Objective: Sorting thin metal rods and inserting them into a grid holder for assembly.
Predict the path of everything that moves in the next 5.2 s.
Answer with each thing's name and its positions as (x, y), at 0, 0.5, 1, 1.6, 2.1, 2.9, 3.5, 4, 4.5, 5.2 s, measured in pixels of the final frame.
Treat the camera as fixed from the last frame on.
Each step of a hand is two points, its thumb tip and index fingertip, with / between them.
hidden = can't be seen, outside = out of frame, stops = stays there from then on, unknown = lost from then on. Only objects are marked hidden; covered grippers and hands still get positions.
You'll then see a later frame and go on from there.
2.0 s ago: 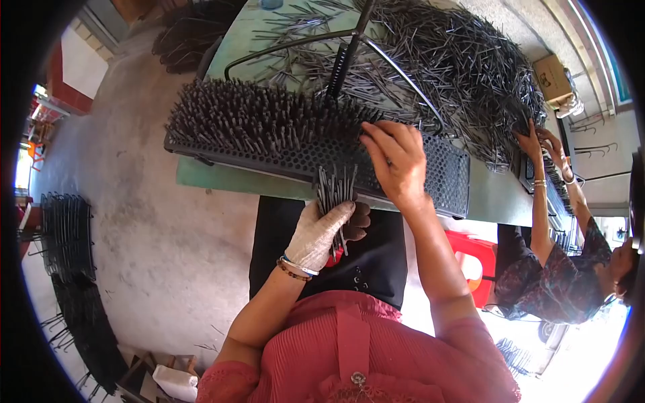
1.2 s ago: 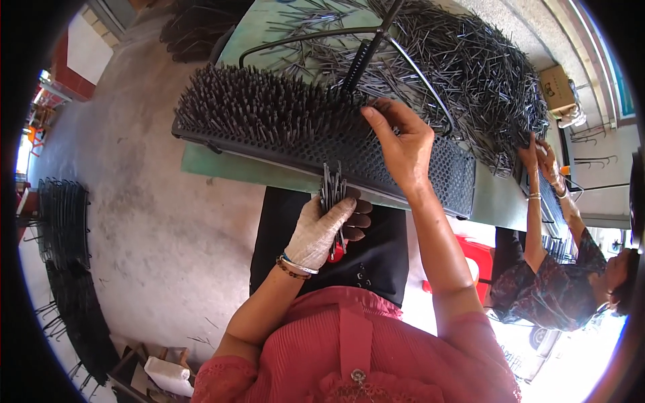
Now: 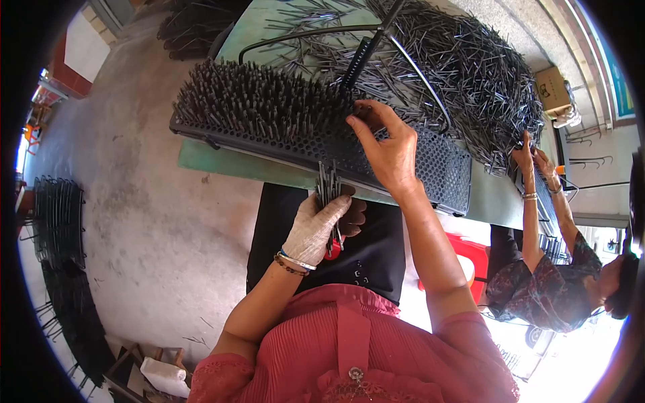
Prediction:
bundle of thin dark metal rods: (329, 191) (331, 190) (333, 188) (332, 187) (330, 184) (334, 183) (328, 183) (330, 182) (335, 184) (341, 183)
right hand: (352, 122)/(358, 107) (355, 124)/(359, 112) (352, 130)/(357, 118) (355, 119)/(360, 112) (345, 129)/(349, 119) (354, 115)/(370, 83) (353, 125)/(357, 108) (377, 148)/(372, 146) (376, 107)/(379, 99) (377, 113)/(378, 104)

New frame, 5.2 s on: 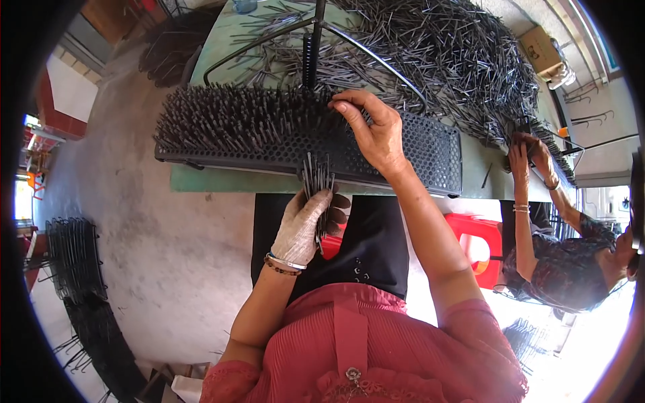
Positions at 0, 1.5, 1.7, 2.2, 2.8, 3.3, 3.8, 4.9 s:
bundle of thin dark metal rods: (319, 183) (315, 185) (310, 186) (303, 183) (298, 183) stops
left hand: (323, 191)/(333, 194) (321, 190)/(328, 193) (317, 193)/(323, 195) (310, 193)/(316, 195) (306, 190)/(313, 192) (306, 191)/(312, 190) (308, 191)/(315, 191) (305, 195)/(310, 194)
right hand: (338, 107)/(338, 97) (317, 105)/(323, 88) (313, 110)/(318, 95) (304, 126)/(304, 114) (319, 143)/(317, 143) (319, 102)/(319, 90) (309, 119)/(306, 105) (299, 104)/(299, 93)

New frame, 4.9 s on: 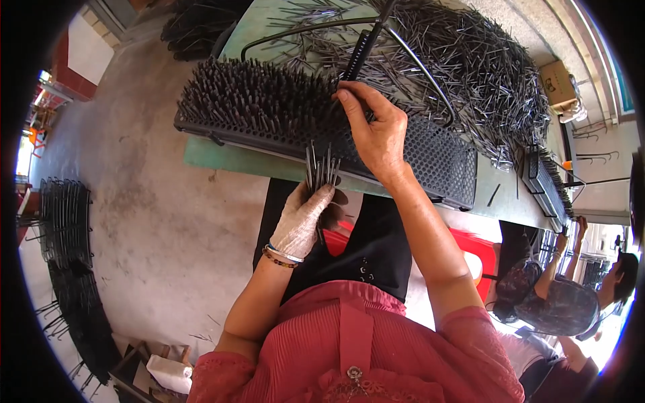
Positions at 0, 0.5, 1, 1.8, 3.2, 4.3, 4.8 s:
bundle of thin dark metal rods: (321, 176) (314, 170) (322, 174) (323, 173) (377, 182) (382, 178) (394, 180)
left hand: (330, 186)/(334, 187) (324, 179)/(331, 180) (335, 184)/(341, 181) (333, 184)/(339, 181) (385, 192)/(390, 194) (390, 188)/(393, 191) (402, 195)/(403, 200)
right hand: (342, 96)/(343, 85) (330, 145)/(337, 133) (355, 101)/(360, 90) (347, 119)/(350, 103) (424, 108)/(432, 101) (420, 122)/(421, 114) (422, 144)/(414, 149)

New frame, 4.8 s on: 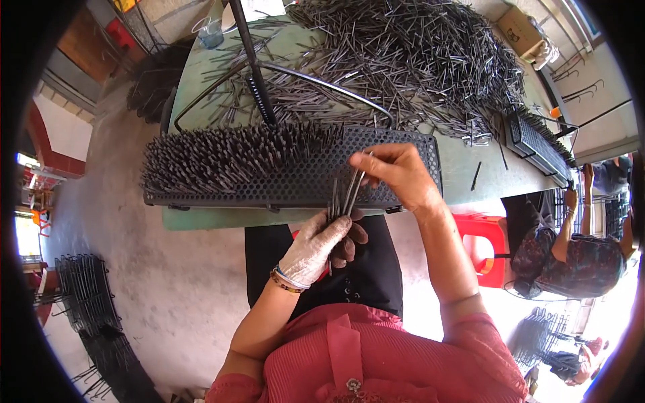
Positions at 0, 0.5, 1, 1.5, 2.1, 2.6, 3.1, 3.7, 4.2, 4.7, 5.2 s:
left hand: (348, 219)/(357, 220) (341, 218)/(354, 213) (338, 216)/(354, 216) (345, 219)/(359, 221) (338, 216)/(354, 216) (352, 213)/(362, 210) (352, 204)/(358, 203) (353, 213)/(362, 212) (352, 216)/(361, 216) stops
right hand: (355, 160)/(353, 166) (349, 114)/(353, 107) (350, 117)/(353, 109) (342, 132)/(343, 117) (346, 124)/(349, 112) (355, 174)/(352, 178) (367, 158)/(363, 158) (376, 104)/(378, 96) (375, 112)/(375, 103) (362, 121)/(359, 110) (355, 124)/(357, 114)

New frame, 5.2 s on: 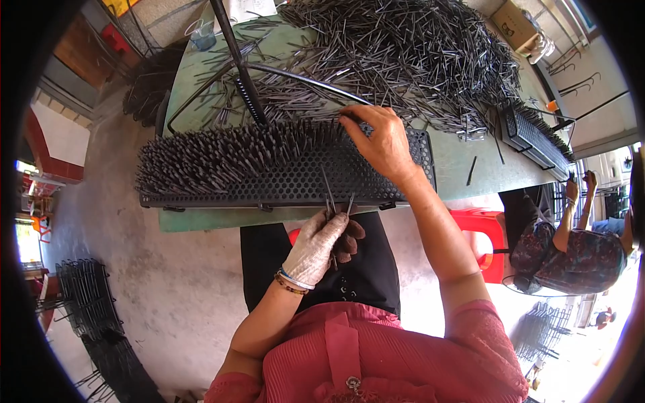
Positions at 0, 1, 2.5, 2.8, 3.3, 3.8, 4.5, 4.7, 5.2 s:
bundle of thin dark metal rods: (334, 204) hidden (337, 202) (331, 197) (349, 196) (347, 202) stops
right hand: (345, 121)/(348, 111) (345, 128)/(349, 118) (340, 120)/(340, 109) (348, 139)/(353, 132) (358, 156)/(354, 158) (367, 109)/(366, 100) (356, 124)/(357, 106) (361, 125)/(362, 109) (357, 119)/(355, 105)

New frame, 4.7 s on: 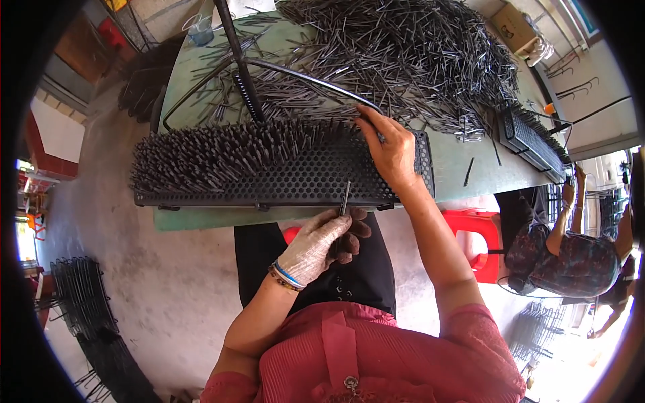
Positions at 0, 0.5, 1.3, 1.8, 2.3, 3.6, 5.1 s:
bundle of thin dark metal rods: (345, 206) (345, 206) (347, 188) (365, 118) (352, 122) hidden hidden
left hand: (347, 217)/(362, 217) (348, 217)/(363, 218) (346, 210)/(357, 209) (344, 215)/(356, 211) (321, 198)/(319, 183) (323, 199)/(328, 182) (393, 32)/(361, 15)
right hand: (360, 125)/(361, 108) (356, 118)/(354, 104) (358, 162)/(355, 159) (375, 110)/(382, 102) (357, 118)/(362, 110) (353, 127)/(356, 107) (442, 143)/(446, 136)

